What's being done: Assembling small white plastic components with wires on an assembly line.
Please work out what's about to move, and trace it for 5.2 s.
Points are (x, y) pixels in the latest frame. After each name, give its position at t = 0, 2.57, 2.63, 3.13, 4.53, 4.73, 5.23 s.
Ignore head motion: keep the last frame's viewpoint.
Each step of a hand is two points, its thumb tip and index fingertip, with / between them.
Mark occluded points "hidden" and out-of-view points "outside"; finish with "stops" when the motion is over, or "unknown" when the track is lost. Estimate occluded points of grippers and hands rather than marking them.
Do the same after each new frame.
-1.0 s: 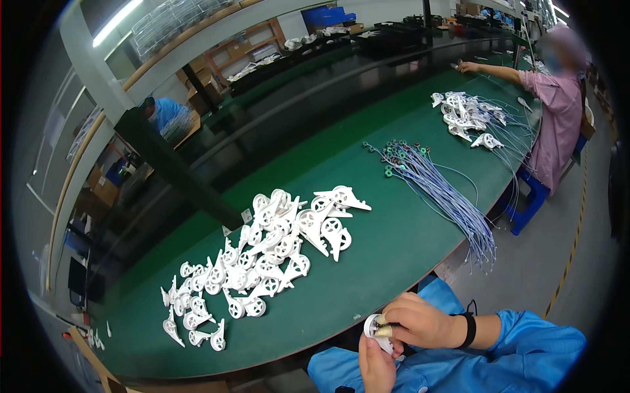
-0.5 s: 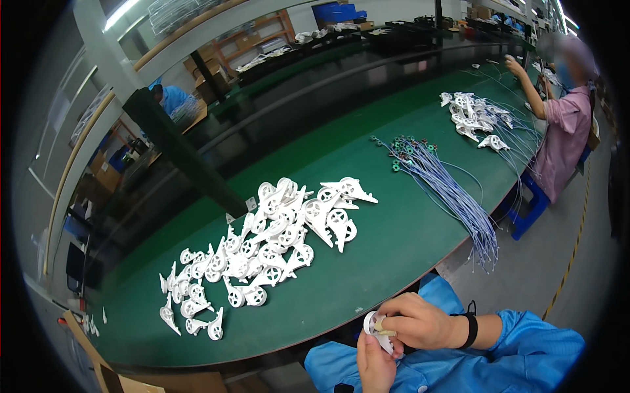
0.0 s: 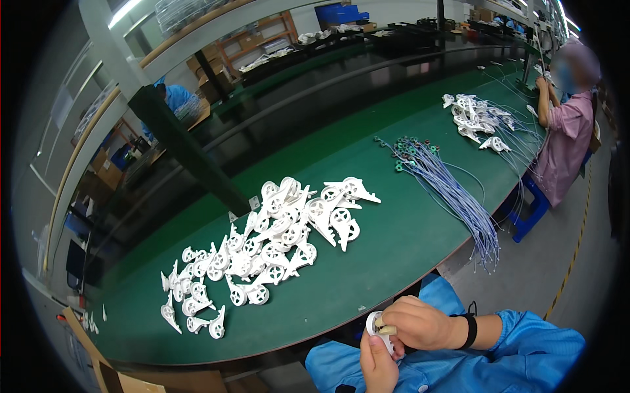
white plastic wheel housing with wire: (379, 329) (432, 253) (420, 249) (423, 65) stops
white plastic wheel housing: (341, 221) (341, 221) (341, 221) (341, 221) (345, 227) (345, 232) (355, 300)
thin blue wire with round green board: hidden hidden hidden (447, 181) (568, 134) (537, 165) (488, 240)
left hand: (369, 335)/(379, 322) (349, 289)/(368, 286) (339, 283)/(357, 278) unknown
right hand: (391, 335)/(382, 320) (378, 284)/(366, 266) (367, 268)/(354, 249) (432, 153)/(432, 158) (572, 143)/(566, 138) (547, 174)/(539, 168) (522, 201)/(510, 186)

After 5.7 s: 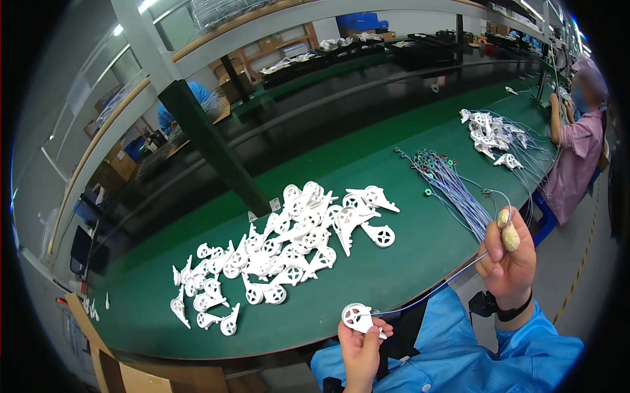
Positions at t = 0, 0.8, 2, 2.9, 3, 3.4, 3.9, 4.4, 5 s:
white plastic wheel housing: (359, 318) (362, 367) (376, 329) (380, 327) (378, 323) (381, 326) (379, 327) (379, 330) (392, 335)
thin blue wire with round green board: (476, 260) (386, 331) hidden hidden hidden hidden hidden hidden hidden
left hand: (374, 328)/(360, 313) (377, 377)/(375, 369) (376, 340)/(370, 325) (385, 333)/(376, 322) (378, 333)/(377, 322) (363, 341)/(381, 327) (386, 339)/(374, 324) (365, 336)/(378, 327) (370, 334)/(395, 333)
right hand: (511, 226)/(504, 216) (410, 307)/(399, 291) (387, 340)/(380, 330) (387, 338)/(386, 330) (388, 337)/(385, 327) (393, 339)/(381, 325) (387, 338)/(385, 333) (391, 340)/(378, 328) (394, 334)/(380, 318)

